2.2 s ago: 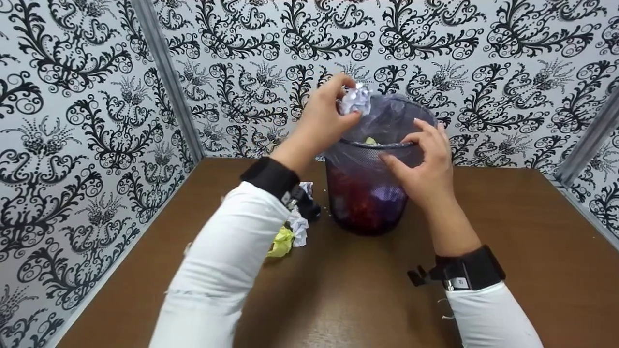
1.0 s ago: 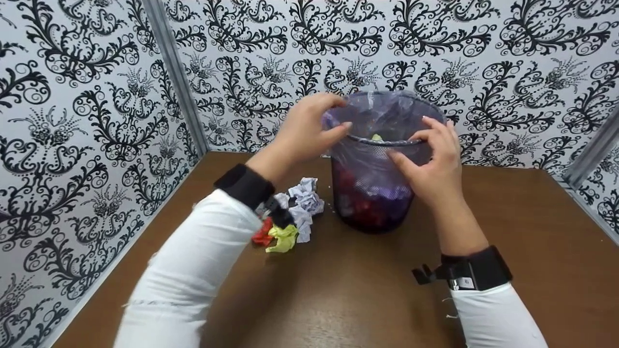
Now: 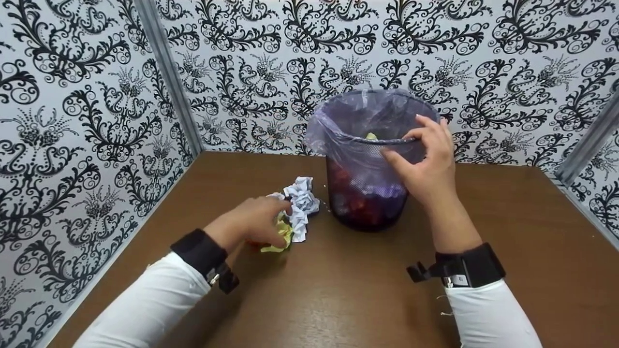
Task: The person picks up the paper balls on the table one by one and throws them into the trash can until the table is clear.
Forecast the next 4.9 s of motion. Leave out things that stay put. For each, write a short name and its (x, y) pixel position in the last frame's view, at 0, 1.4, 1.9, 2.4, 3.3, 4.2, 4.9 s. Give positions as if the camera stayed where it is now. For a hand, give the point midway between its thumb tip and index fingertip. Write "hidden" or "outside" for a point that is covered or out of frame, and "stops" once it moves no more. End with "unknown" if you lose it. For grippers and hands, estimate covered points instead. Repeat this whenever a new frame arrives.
yellow crumpled paper ball: (281, 235) (291, 208) (295, 165) (316, 123) (358, 98) hidden hidden
left hand: (289, 232) (294, 214) (299, 171) (322, 128) (365, 102) (354, 112) (291, 191)

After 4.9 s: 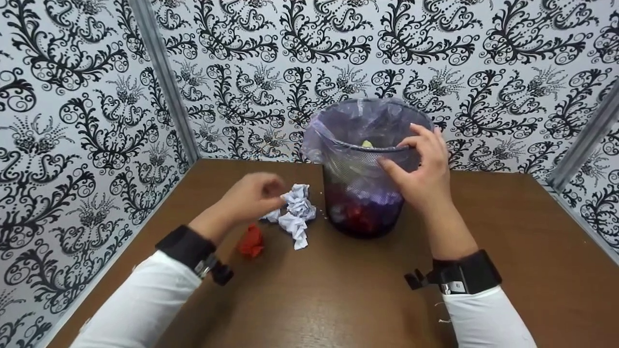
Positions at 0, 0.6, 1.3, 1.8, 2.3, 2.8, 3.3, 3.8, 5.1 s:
red crumpled paper ball: (251, 242) (256, 237) (255, 242) (264, 184) (298, 120) (324, 110) (336, 115) (359, 110) hidden
left hand: (287, 198) (265, 239) (264, 245) (270, 191) (303, 120) (329, 107) (339, 114) (362, 109) (279, 171)

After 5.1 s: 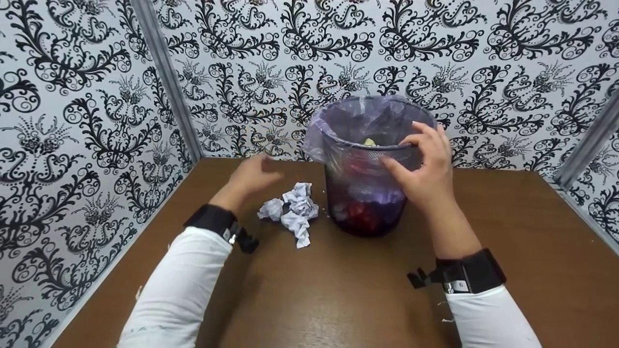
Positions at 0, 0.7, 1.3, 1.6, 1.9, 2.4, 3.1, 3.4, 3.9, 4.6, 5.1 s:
white crumpled paper ball: (271, 209) (273, 207) (272, 209) (271, 210) (267, 208) (263, 183) (279, 112) (305, 93) (342, 96) (356, 120) hidden
left hand: (281, 170) (274, 202) (272, 206) (272, 210) (268, 208) (266, 186) (286, 123) (310, 104) (349, 104) (363, 112) (331, 116)

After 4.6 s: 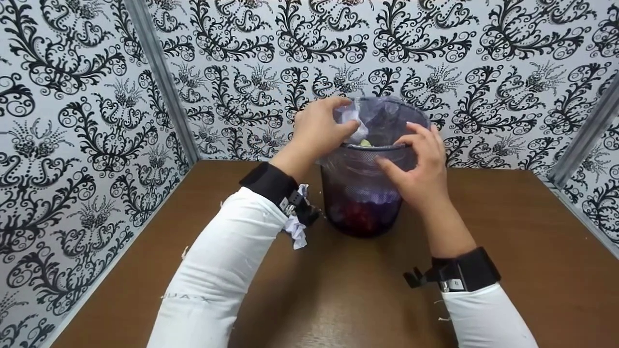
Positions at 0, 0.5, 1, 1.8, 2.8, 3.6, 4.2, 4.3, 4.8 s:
white crumpled paper ball: (296, 231) (296, 231) (296, 231) (294, 230) (295, 231) (293, 214) (272, 198) (269, 195) (266, 183)
left hand: (357, 113) (326, 117) (297, 191) (300, 229) (299, 229) (292, 216) (272, 196) (268, 193) (267, 179)

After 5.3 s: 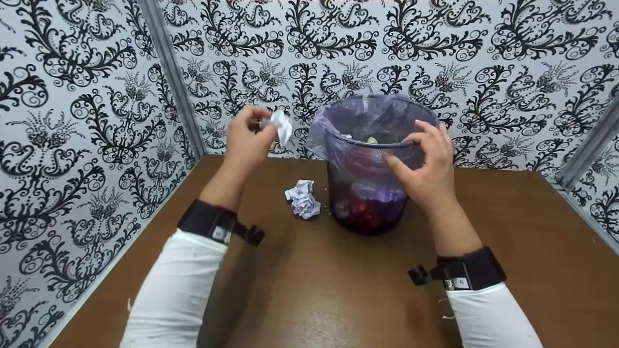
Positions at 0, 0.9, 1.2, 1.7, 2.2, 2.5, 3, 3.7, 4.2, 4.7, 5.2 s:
white crumpled paper ball: (279, 126) (344, 94) (356, 110) (352, 124) hidden hidden hidden hidden hidden hidden hidden
white crumpled paper ball: (306, 206) (306, 206) (306, 206) (306, 206) (306, 206) (306, 206) (306, 206) (309, 206) (309, 208) (298, 187) (288, 149)
left hand: (279, 124) (343, 90) (357, 107) (357, 120) (343, 107) (312, 104) (311, 163) (313, 211) (311, 213) (300, 193) (291, 155)

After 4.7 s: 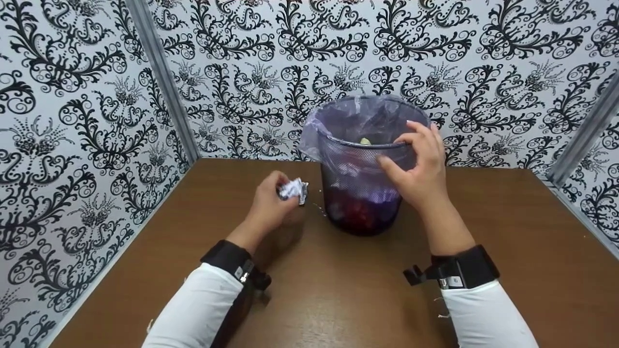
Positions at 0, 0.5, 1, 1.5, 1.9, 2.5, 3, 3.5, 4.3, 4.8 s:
white crumpled paper ball: (291, 189) (281, 151) (302, 107) (338, 86) (355, 103) (358, 114) hidden hidden hidden hidden
left hand: (294, 195) (284, 157) (309, 111) (349, 88) (363, 103) (367, 115) (366, 110) (300, 97) (302, 177) (302, 192)

